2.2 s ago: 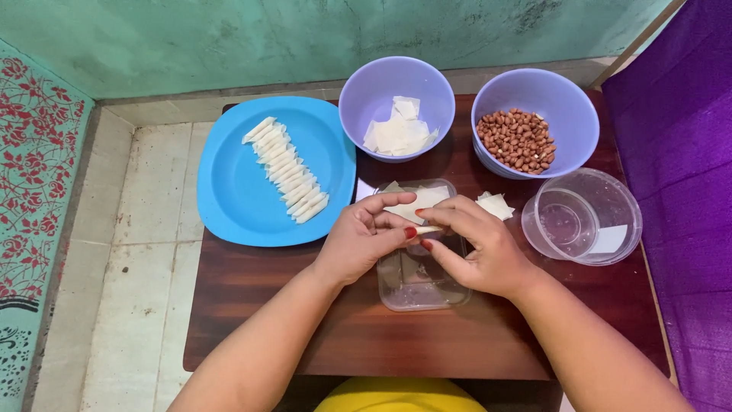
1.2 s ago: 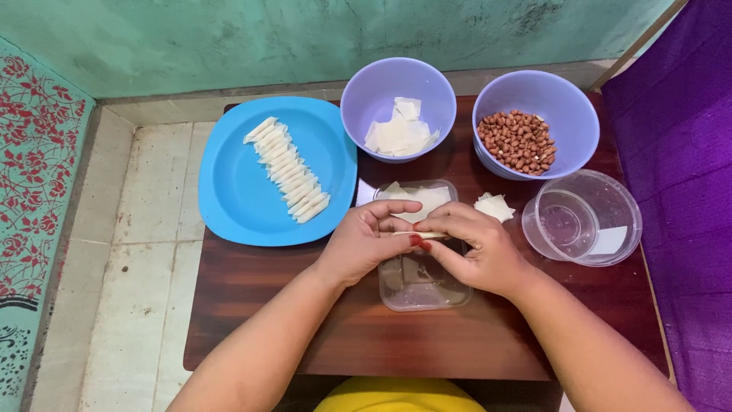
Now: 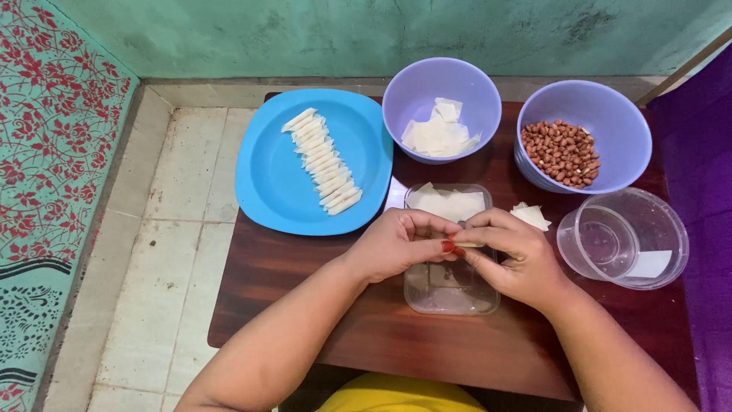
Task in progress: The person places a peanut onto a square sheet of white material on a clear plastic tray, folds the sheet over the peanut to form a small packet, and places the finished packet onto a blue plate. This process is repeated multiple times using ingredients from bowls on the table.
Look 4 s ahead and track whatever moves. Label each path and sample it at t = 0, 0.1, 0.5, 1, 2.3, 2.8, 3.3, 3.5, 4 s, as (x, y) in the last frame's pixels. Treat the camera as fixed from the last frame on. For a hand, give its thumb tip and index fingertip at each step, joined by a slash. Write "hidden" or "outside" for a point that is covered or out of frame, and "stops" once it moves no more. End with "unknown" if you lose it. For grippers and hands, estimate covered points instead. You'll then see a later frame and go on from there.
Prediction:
small rolled white wrapper packet: (459, 244) (458, 245) (449, 229) (306, 97) (297, 115) (306, 102) (452, 245) (454, 252) (449, 257)
left hand: (451, 249)/(459, 229) (448, 251)/(458, 230) (432, 237)/(448, 223) (293, 109)/(301, 102) (290, 120)/(296, 110) (297, 112)/(298, 114) (437, 254)/(451, 233) (439, 264)/(457, 229) (446, 275)/(462, 233)
right hand: (460, 246)/(452, 242) (462, 247)/(453, 243) (463, 244)/(456, 221) (465, 238)/(458, 219) (478, 227)/(466, 220) (480, 228)/(468, 221) (483, 232)/(473, 217) (466, 267)/(457, 240) (469, 255)/(464, 254)

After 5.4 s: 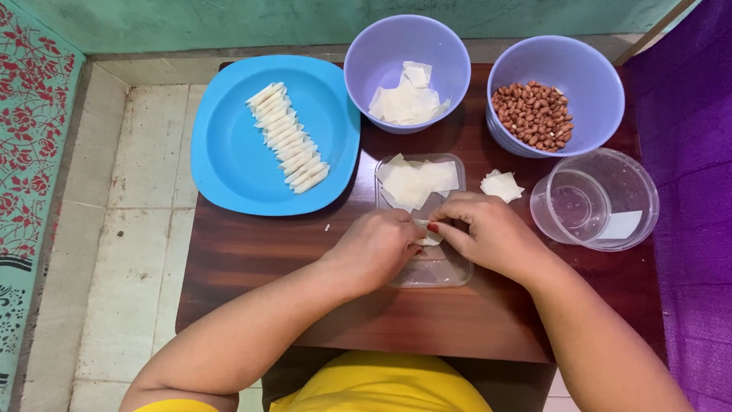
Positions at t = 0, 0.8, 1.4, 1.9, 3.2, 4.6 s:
right hand: (440, 231)/(437, 227) (441, 225)/(438, 223) (437, 255)/(439, 257) (429, 251)/(432, 250) (435, 247)/(441, 248) (431, 240)/(440, 243)

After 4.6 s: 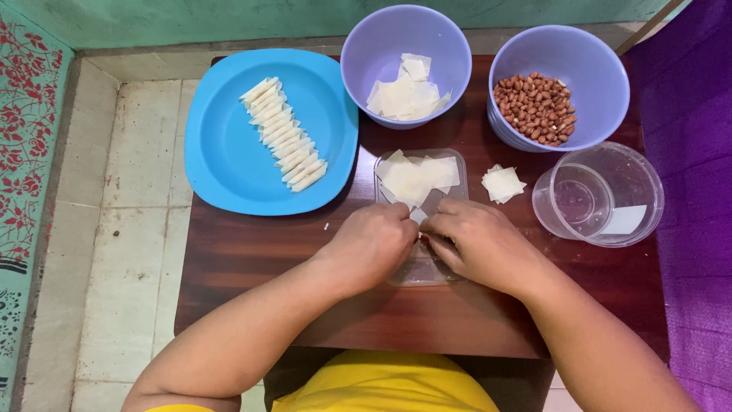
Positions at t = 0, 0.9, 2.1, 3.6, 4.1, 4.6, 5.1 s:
small rolled white wrapper packet: (419, 220) (421, 218) (428, 232) (427, 236) (431, 234) stops
left hand: (410, 233)/(403, 234) (410, 226)/(407, 231) (410, 235)/(412, 230) (411, 231)/(409, 236) (414, 232)/(412, 233) (414, 230)/(409, 232) (420, 230)/(418, 227)
right hand: (432, 237)/(441, 240) (435, 238)/(435, 236) (583, 177)/(584, 191) (463, 223)/(453, 238) (480, 226)/(447, 223) (468, 232)/(433, 216) (451, 241)/(445, 231)

